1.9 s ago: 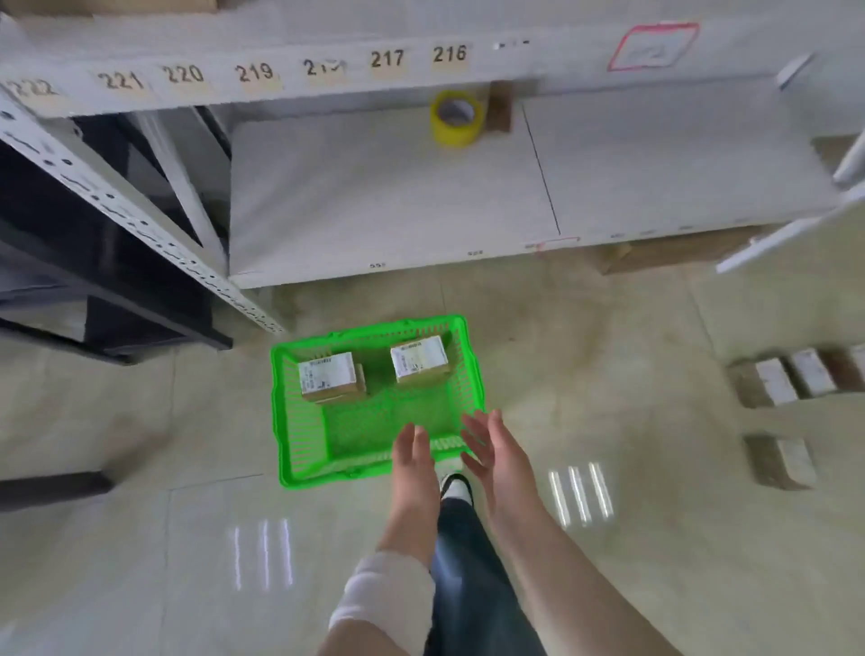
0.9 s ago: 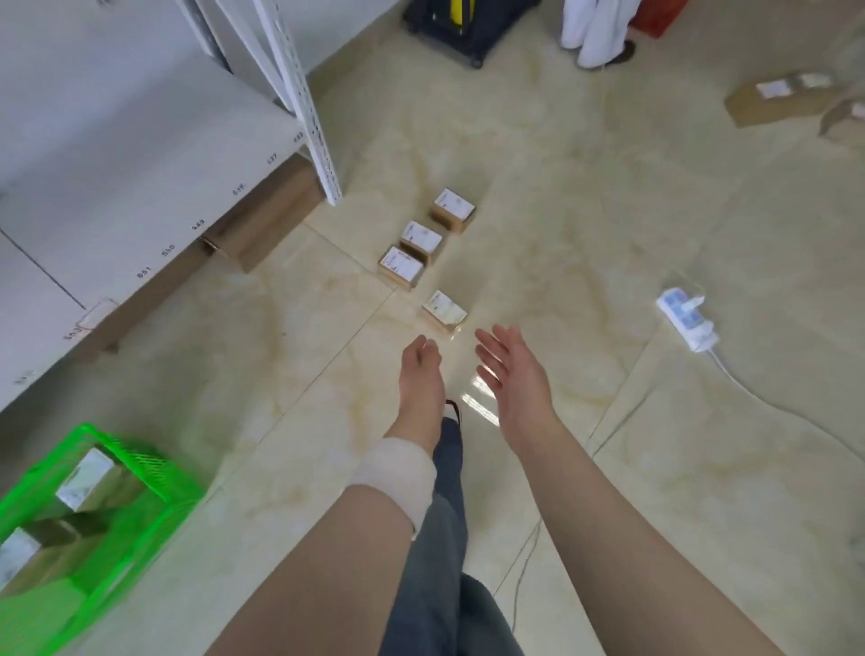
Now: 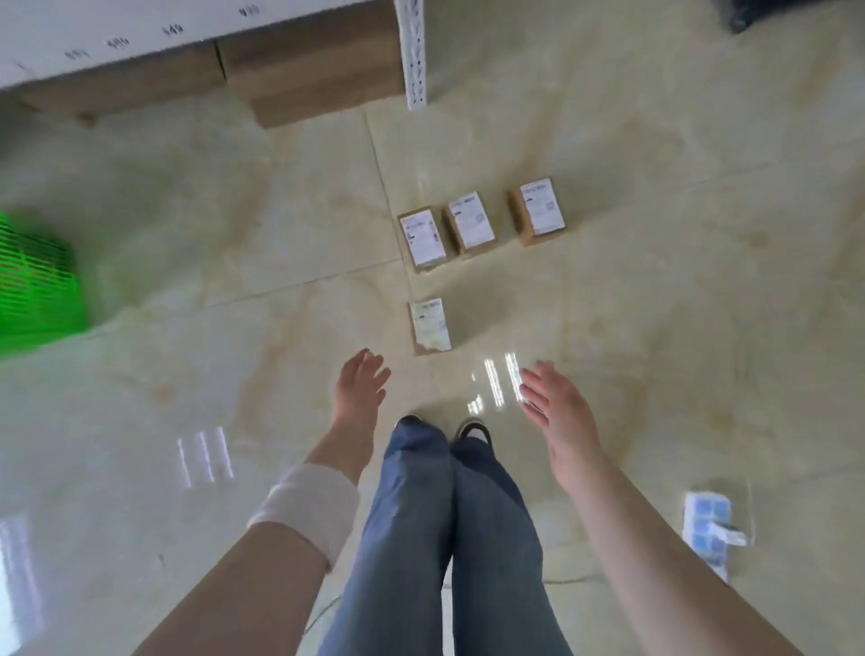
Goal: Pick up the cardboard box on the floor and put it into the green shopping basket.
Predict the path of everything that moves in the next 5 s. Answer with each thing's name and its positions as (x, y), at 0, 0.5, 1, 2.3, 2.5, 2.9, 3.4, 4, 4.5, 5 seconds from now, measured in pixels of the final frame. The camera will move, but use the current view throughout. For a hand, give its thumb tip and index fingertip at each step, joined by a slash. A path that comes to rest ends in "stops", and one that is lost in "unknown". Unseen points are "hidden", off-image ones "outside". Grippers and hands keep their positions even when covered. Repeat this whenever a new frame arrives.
small cardboard box with yellowed label: (430, 326) (430, 324) (420, 308) outside outside outside outside outside outside outside
left hand: (369, 362)/(376, 347) (406, 329)/(397, 327) (400, 310)/(397, 303) outside outside outside outside outside outside outside
right hand: (537, 369)/(524, 365) (437, 321)/(437, 332) (426, 305)/(426, 302) outside outside outside outside outside outside outside

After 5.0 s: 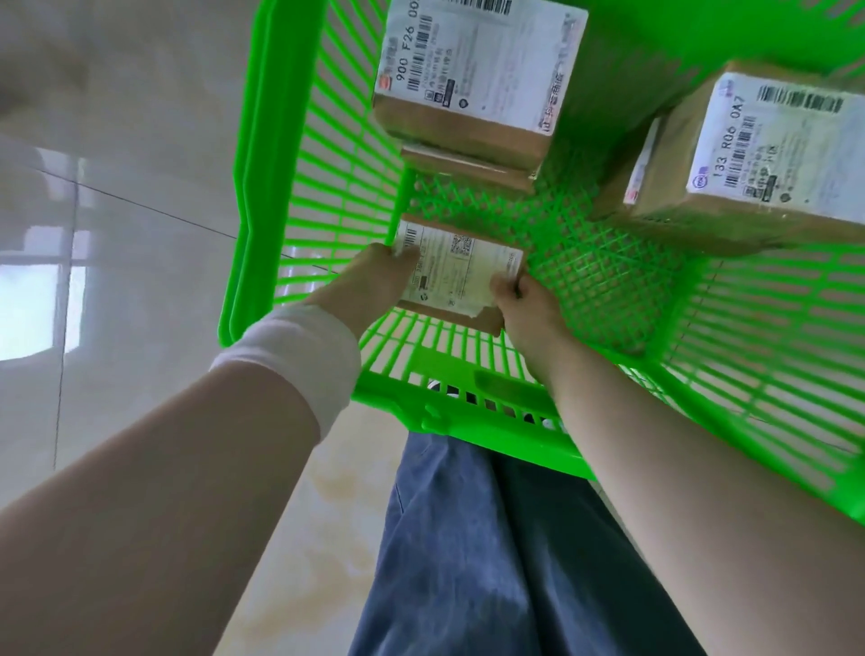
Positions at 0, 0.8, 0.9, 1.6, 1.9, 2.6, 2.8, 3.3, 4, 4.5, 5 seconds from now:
small cardboard box with yellowed label: (457, 273) (434, 250) stops

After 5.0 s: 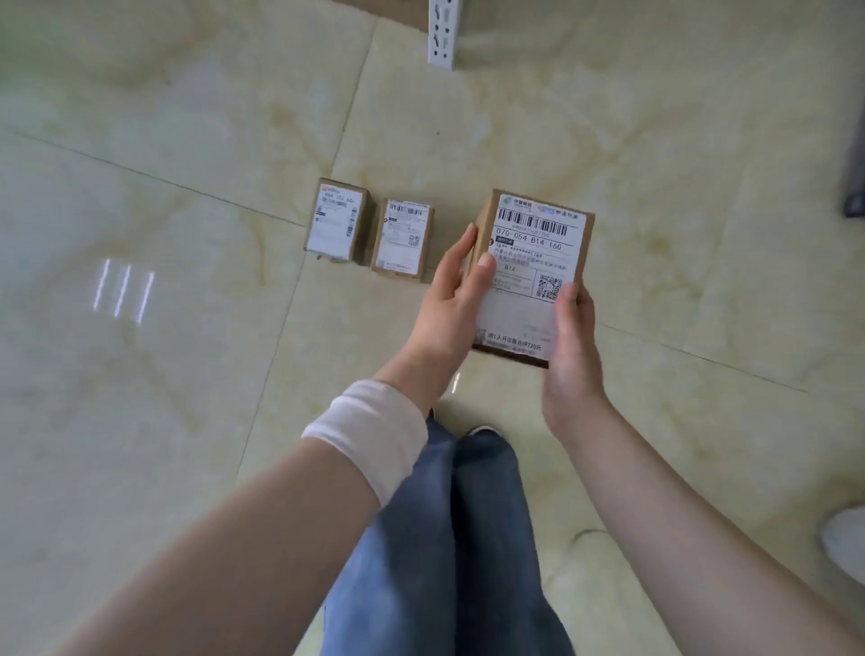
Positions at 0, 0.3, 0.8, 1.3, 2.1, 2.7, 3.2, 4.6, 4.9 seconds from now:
small cardboard box with white QR label: (530, 279) (383, 334) hidden hidden hidden hidden outside outside outside
right hand: (564, 285)/(556, 270) (504, 357)/(518, 263) unknown

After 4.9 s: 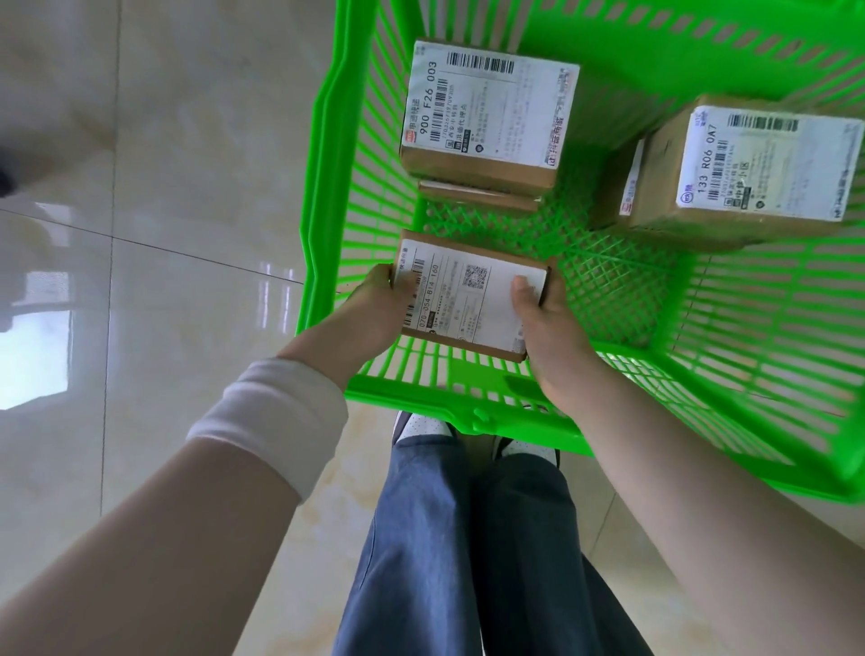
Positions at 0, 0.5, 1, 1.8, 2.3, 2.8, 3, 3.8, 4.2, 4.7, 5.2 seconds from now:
small cardboard box with white QR label: (470, 295) (464, 305) (456, 307) stops
left hand: (412, 265)/(405, 272) (438, 280)/(377, 276) unknown
right hand: (514, 278)/(536, 254) (525, 294)/(594, 294) unknown

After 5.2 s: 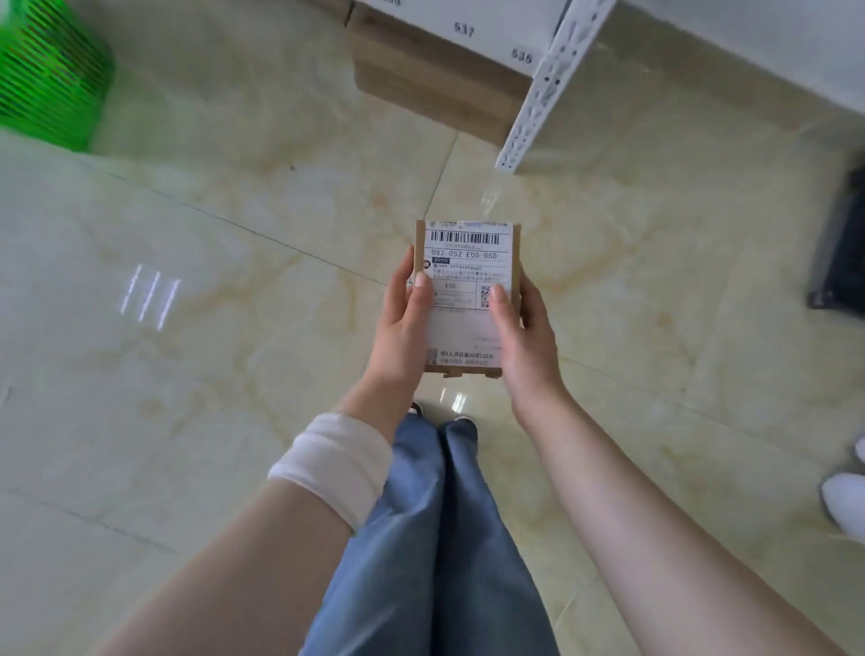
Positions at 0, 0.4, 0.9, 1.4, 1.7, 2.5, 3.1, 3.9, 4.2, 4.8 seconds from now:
small cardboard box with white QR label: (466, 298) (61, 368) outside outside outside outside outside (53, 118) (43, 110) (30, 105)
left hand: (424, 274)/(421, 249) outside outside outside outside outside outside (18, 89)/(32, 104) (10, 86)/(18, 99) outside
right hand: (493, 284)/(504, 264) (61, 340)/(129, 292) outside outside outside outside outside (62, 108)/(79, 116) (36, 98)/(69, 119) outside

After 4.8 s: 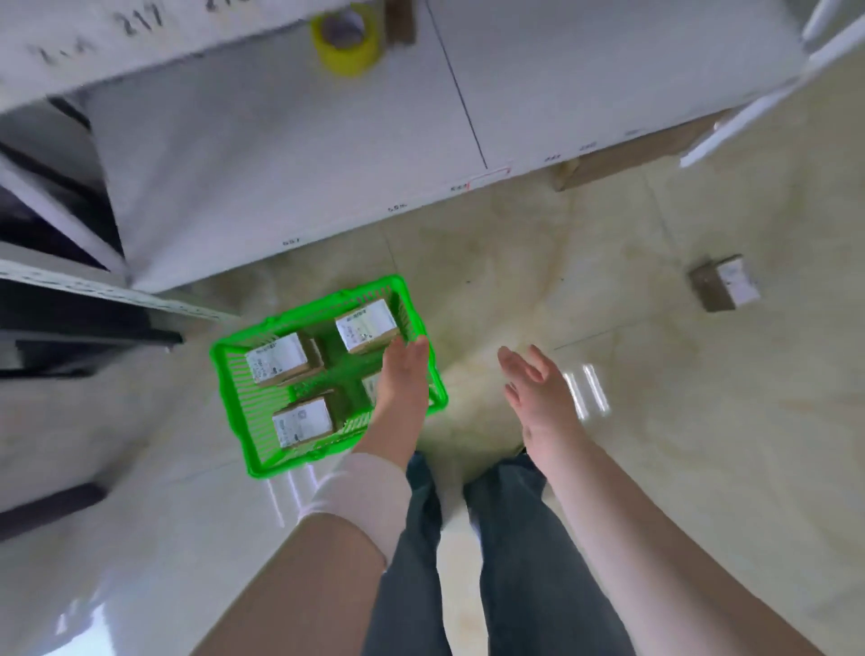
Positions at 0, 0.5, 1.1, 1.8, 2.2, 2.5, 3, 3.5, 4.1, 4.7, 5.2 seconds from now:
small cardboard box labeled 866 303 666: (727, 284) (727, 284) (727, 284) (727, 284) (727, 284) (727, 284) (727, 281) outside outside outside outside
left hand: (396, 345)/(402, 343) (822, 344)/(770, 323) outside outside outside (771, 293)/(735, 292) (722, 275)/(696, 273) outside/(833, 267) outside outside outside
right hand: (494, 354)/(521, 348) outside outside outside outside (799, 277)/(784, 277) (734, 275)/(723, 273) outside outside outside outside

